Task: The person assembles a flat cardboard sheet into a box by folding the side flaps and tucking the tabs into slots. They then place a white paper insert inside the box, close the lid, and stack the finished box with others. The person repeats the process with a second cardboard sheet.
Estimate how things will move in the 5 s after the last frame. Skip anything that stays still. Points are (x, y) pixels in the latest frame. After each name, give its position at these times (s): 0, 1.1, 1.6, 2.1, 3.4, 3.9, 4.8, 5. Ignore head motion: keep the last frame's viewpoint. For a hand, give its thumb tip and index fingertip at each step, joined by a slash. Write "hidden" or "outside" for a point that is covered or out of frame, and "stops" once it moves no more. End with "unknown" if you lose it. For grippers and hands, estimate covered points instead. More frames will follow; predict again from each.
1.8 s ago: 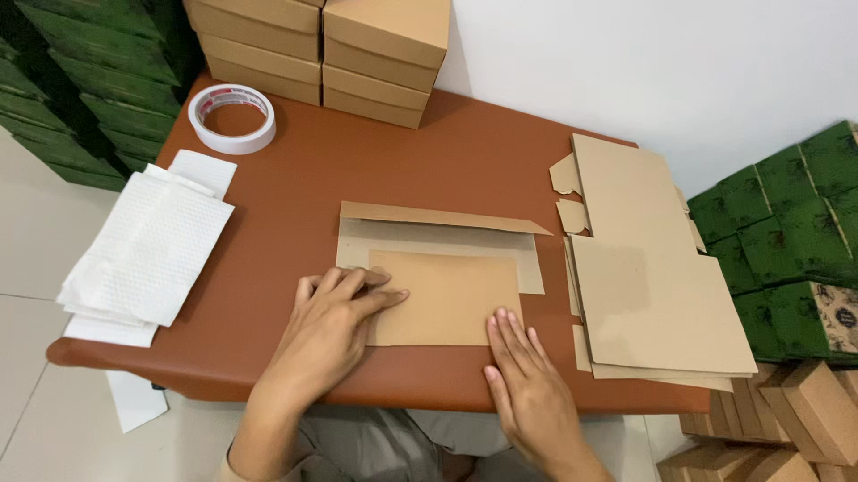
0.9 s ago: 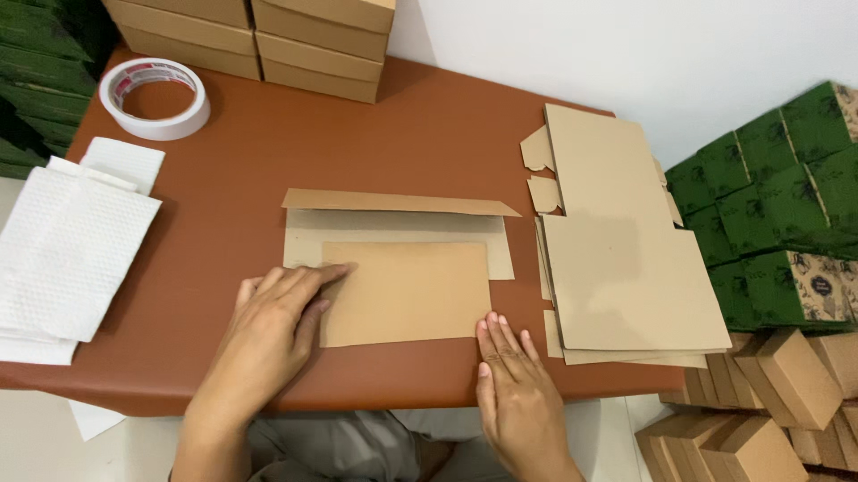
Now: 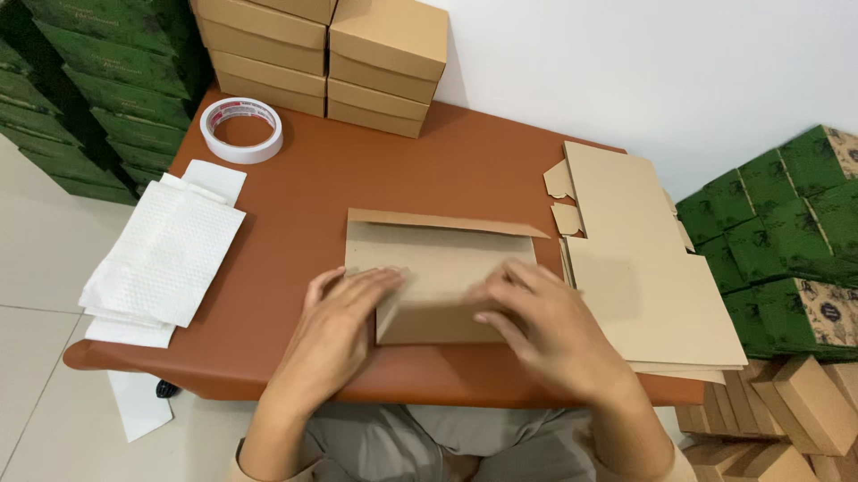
brown cardboard box blank: (440, 284) (469, 293) (500, 225) (511, 245) (491, 242) stops
left hand: (357, 314)/(405, 281) (410, 333)/(423, 300) (371, 265)/(373, 235) (386, 310)/(406, 279) (393, 296)/(366, 311) (387, 295)/(372, 295) (372, 307)/(370, 289) (402, 300)/(369, 232)
right hand: (479, 312)/(471, 305) (582, 353)/(544, 332) (588, 245)/(572, 238) (601, 238)/(600, 233) (426, 306)/(430, 261) (426, 299)/(416, 294) (478, 305)/(445, 291) (480, 366)/(469, 290)

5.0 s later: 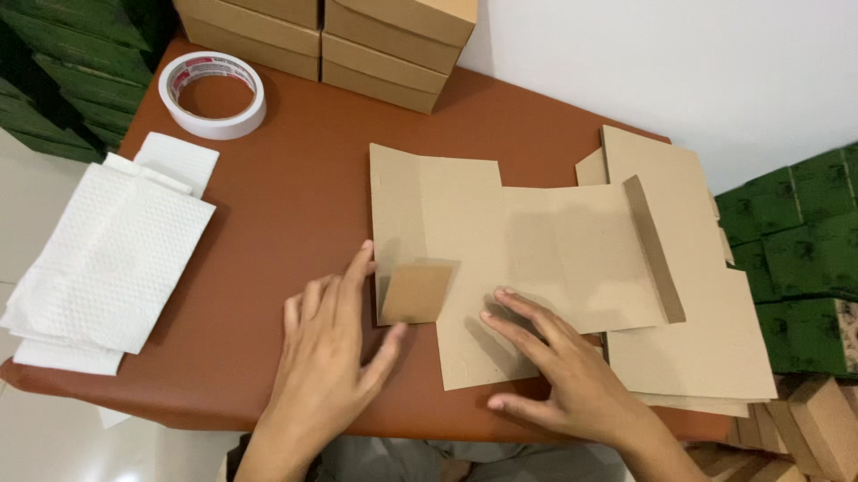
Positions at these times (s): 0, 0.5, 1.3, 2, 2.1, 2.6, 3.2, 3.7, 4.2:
brown cardboard box blank: (509, 261) (501, 271) (476, 236) (471, 237) (472, 237) (470, 240) (449, 268) stops
left hand: (402, 329)/(365, 246) (374, 338)/(398, 339) (452, 401)/(439, 323) (442, 377)/(434, 323) (440, 376)/(433, 322) (369, 373)/(416, 333) (434, 410)/(424, 360) (429, 332)/(424, 337) (416, 342)/(436, 333)
right hand: (488, 405)/(480, 316) (501, 373)/(475, 340) (458, 275)/(473, 273) (480, 334)/(458, 316) (497, 321)/(480, 305) (544, 331)/(550, 274) (486, 354)/(477, 345) (472, 340)/(478, 331) (494, 374)/(461, 344)

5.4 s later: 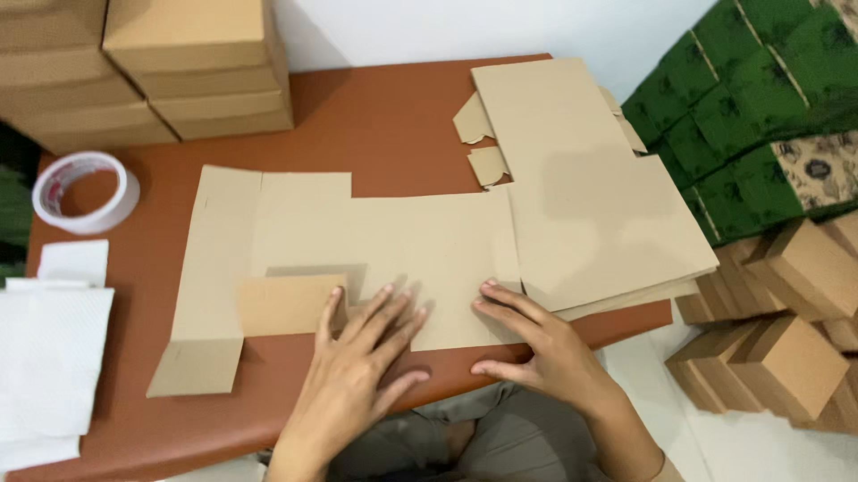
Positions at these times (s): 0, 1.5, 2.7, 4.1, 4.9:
brown cardboard box blank: (355, 261) (339, 280) (326, 291) (341, 293) (339, 299)
left hand: (429, 374)/(429, 305) (428, 361)/(427, 353) (412, 339)/(384, 345) (459, 370)/(494, 330) (479, 402)/(473, 320)
right hand: (475, 372)/(472, 305) (481, 346)/(476, 339) (406, 389)/(396, 372) (506, 328)/(501, 313) (536, 367)/(508, 346)

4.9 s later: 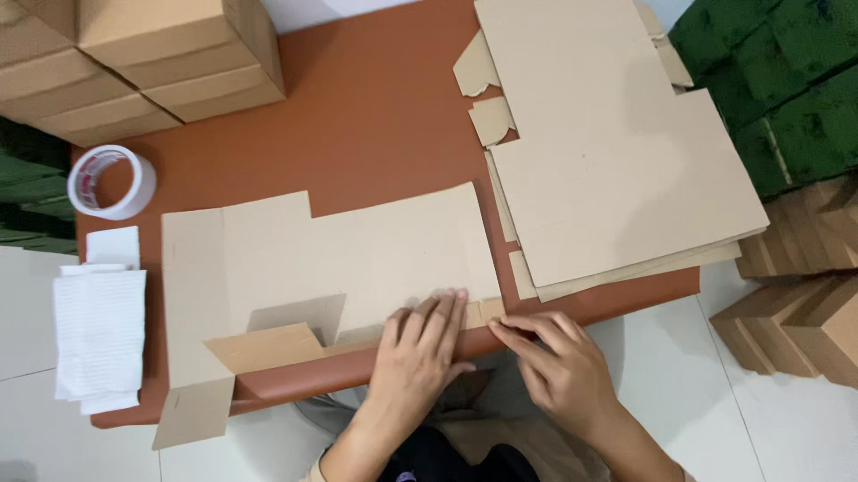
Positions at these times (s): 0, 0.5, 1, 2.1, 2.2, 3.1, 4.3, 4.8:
brown cardboard box blank: (328, 277) (322, 326) (251, 334) (338, 284) (336, 283) (335, 280) stops
left hand: (473, 369)/(463, 294) (267, 442)/(257, 431) outside (453, 403)/(436, 331) (455, 394)/(439, 327) (449, 373)/(448, 312) (444, 363)/(445, 307) (396, 385)/(400, 313)
right hand: (525, 341)/(493, 322) (511, 317)/(553, 235) (531, 298)/(490, 302) (485, 332)/(472, 324) (479, 310)/(485, 305) (475, 320)/(470, 295) (466, 333)/(456, 311) (513, 314)/(510, 282)

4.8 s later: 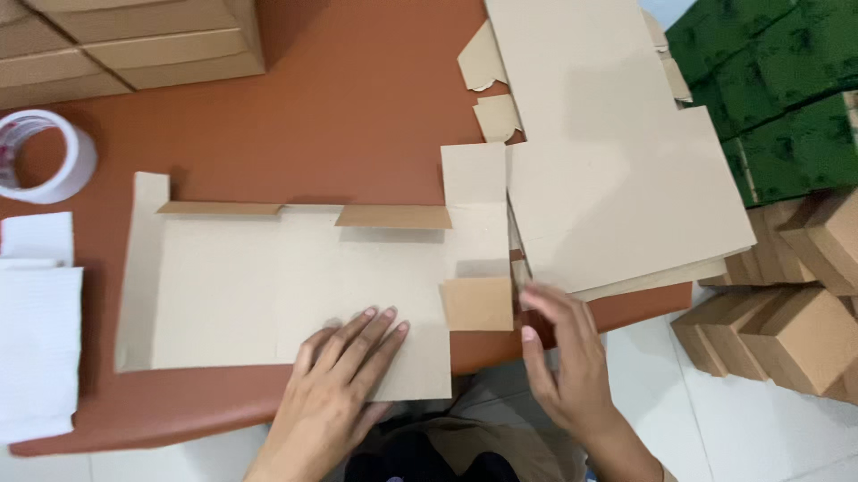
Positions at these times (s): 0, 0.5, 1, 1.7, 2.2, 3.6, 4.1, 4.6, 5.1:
brown cardboard box blank: (324, 284) (333, 286) (332, 274) (322, 267) (321, 275) (372, 271) (364, 271) (363, 272) (358, 284)
left hand: (394, 402)/(405, 327) (346, 382)/(392, 340) (365, 324)/(337, 340) (354, 299)/(354, 269) (341, 322)/(340, 280) (349, 331)/(340, 341) (337, 323)/(332, 321) (330, 333)/(327, 323) (258, 400)/(226, 357)
right hand: (525, 330)/(522, 296) (482, 363)/(470, 348) (440, 330)/(462, 340) (425, 362)/(394, 332) (388, 358)/(355, 323) (419, 335)/(422, 309) (395, 321)/(396, 310) (341, 360)/(335, 353) (327, 403)/(317, 348)

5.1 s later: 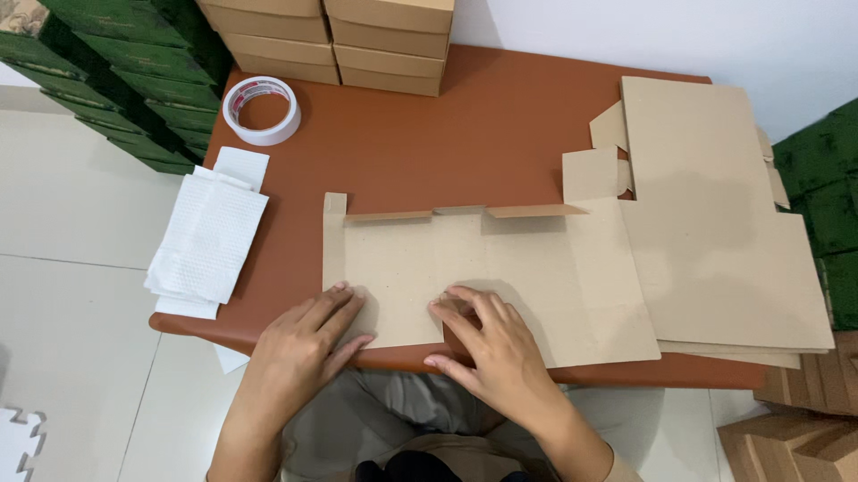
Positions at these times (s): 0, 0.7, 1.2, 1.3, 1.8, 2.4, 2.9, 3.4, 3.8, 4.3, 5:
left hand: (370, 339)/(359, 295) (365, 362)/(362, 355) (366, 334)/(353, 334) (365, 335)/(362, 315) (360, 377)/(354, 317) (339, 365)/(344, 355) (341, 347)/(333, 349) (337, 346)/(325, 348) (332, 342)/(320, 342) (328, 336)/(318, 340) (331, 317)/(323, 315)
right hand: (426, 359)/(433, 309) (436, 341)/(425, 331) (426, 322)/(425, 313) (431, 329)/(424, 321) (392, 357)/(368, 334) (457, 336)/(438, 322) (365, 349)/(365, 337) (350, 339)/(357, 335) (341, 346)/(350, 337) (335, 346)/(353, 329) (635, 328)/(643, 296)

